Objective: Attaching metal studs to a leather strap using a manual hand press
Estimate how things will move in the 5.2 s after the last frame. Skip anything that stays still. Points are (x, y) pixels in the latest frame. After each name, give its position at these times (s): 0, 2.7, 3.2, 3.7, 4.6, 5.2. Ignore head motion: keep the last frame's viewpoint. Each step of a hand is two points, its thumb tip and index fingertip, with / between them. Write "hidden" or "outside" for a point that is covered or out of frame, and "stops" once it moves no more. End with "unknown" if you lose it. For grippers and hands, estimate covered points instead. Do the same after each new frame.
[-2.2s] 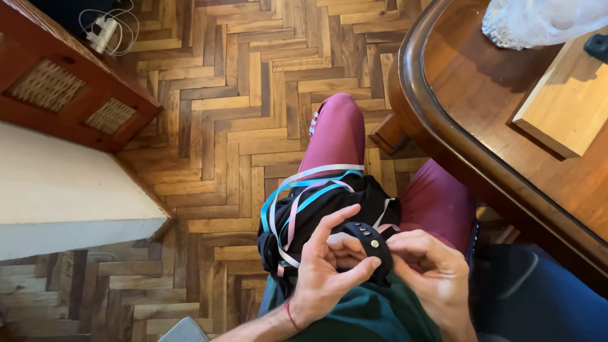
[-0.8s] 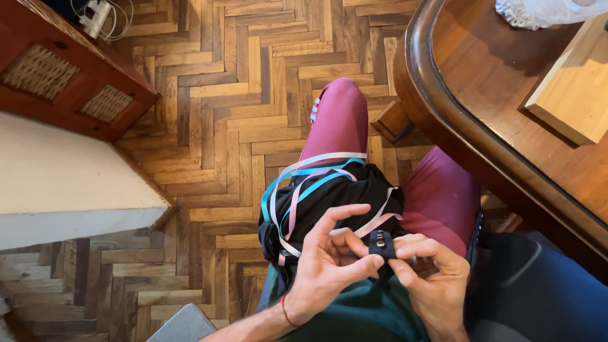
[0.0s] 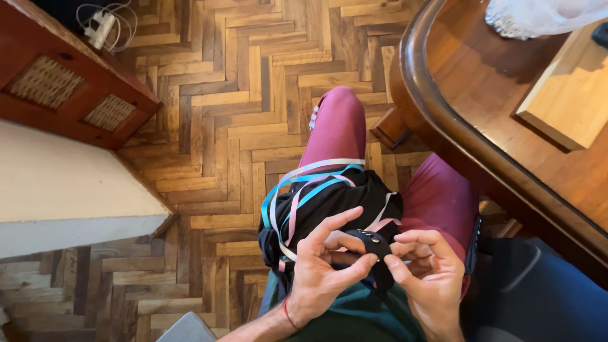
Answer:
black studded strap: (376, 247) (368, 220) (392, 228) (397, 236) (399, 235) (402, 223)
left hand: (375, 259)/(362, 210) (367, 239)/(332, 213) (389, 245)/(346, 233) (391, 255)/(344, 263) (394, 246)/(385, 250) (403, 243)/(366, 221)
right hand: (387, 257)/(398, 242) (516, 160)/(519, 155) (402, 272)/(410, 270) (396, 274)/(412, 270) (399, 267)/(418, 239) (423, 244)/(437, 203)

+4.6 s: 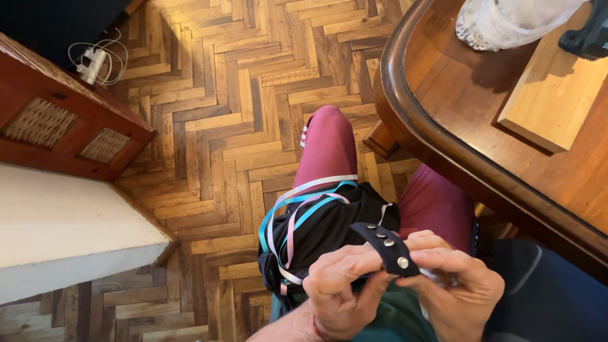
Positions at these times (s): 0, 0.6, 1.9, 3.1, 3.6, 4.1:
black studded strap: (395, 255) (398, 242) (562, 149) (350, 89) hidden outside
left hand: (391, 267)/(383, 272) (400, 262)/(361, 244) outside unknown
right hand: (399, 286)/(414, 257) (421, 261)/(430, 218) (525, 177)/(550, 150) (293, 220)/(298, 217) unknown

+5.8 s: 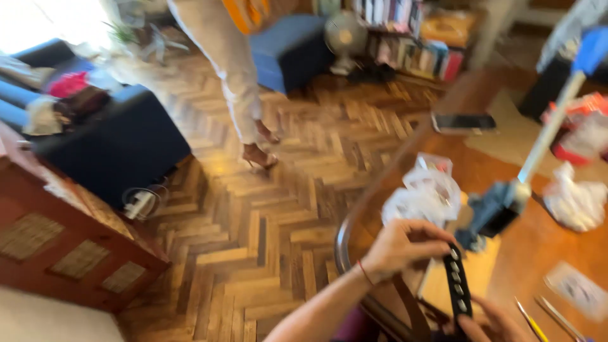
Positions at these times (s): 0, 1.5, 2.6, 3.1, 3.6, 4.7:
black studded strap: (460, 291) (473, 288) (465, 284) (467, 285) (467, 290) (464, 282)
blue-grey hand press with lever: (496, 209) (496, 209) (496, 209) (496, 209) hidden (477, 196)
left hand: (449, 250)/(453, 241) (469, 227)/(474, 226) (477, 241)/(472, 231) (464, 235)/(475, 233) (457, 236)/(473, 231) (454, 238)/(471, 228)

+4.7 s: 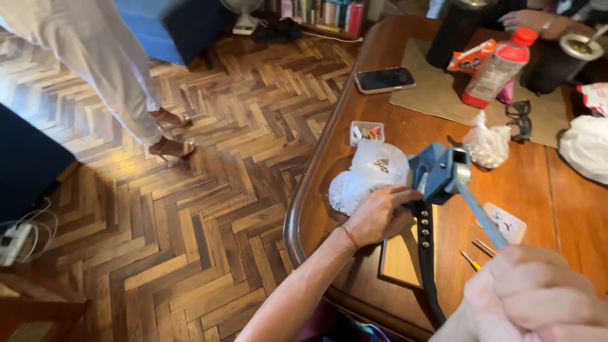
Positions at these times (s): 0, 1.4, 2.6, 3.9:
left hand: (410, 209)/(424, 196) (427, 192)/(428, 179) (430, 199)/(424, 178) (429, 191)/(425, 178)
right hand: (518, 296)/(527, 335) (436, 191)/(436, 193) (435, 190)/(439, 190) (436, 196)/(446, 188)

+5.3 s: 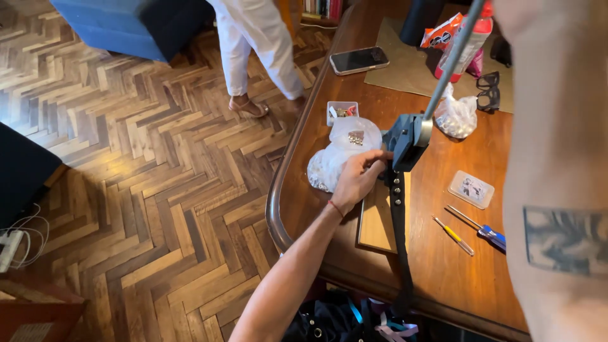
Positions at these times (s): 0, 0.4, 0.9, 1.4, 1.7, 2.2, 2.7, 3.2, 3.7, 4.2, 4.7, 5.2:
black studded strap: (399, 220) (397, 215) (396, 204) (400, 210) (400, 212) (399, 211) (399, 210) (394, 207) (398, 211) stops
blue-grey hand press with lever: hidden (408, 148) (383, 116) (397, 132) (412, 134) stops
left hand: (382, 160)/(395, 154) (382, 158)/(396, 154) (380, 165)/(392, 155) (383, 166)/(399, 156) (396, 164)/(400, 148) (398, 169)/(394, 145) (396, 162)/(391, 142) (391, 163)/(384, 141) (395, 167)/(389, 145) (395, 169)/(388, 144) (395, 168)/(386, 144) (399, 163)/(391, 139)

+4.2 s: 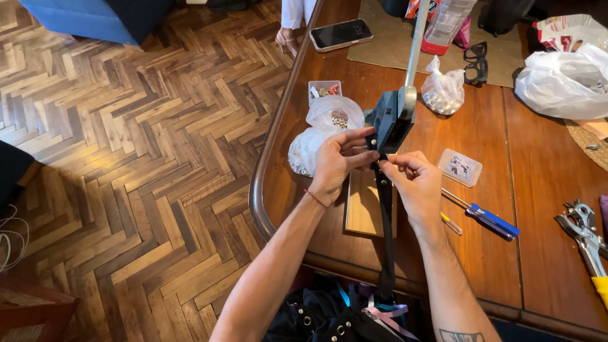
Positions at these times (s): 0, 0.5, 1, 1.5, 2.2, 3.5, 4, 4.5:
left hand: (380, 156)/(372, 129) (379, 155)/(370, 129) (384, 149)/(375, 123) (384, 153)/(375, 125) (385, 153)/(374, 123) (380, 139)/(374, 123) (373, 136)/(380, 125) (372, 132)/(382, 126)
right hand: (380, 164)/(386, 159) (375, 165)/(383, 160) (385, 156)/(389, 156) (381, 155)/(388, 150) (386, 157)/(389, 154) (381, 157)/(389, 156) (444, 90)/(444, 81) unknown

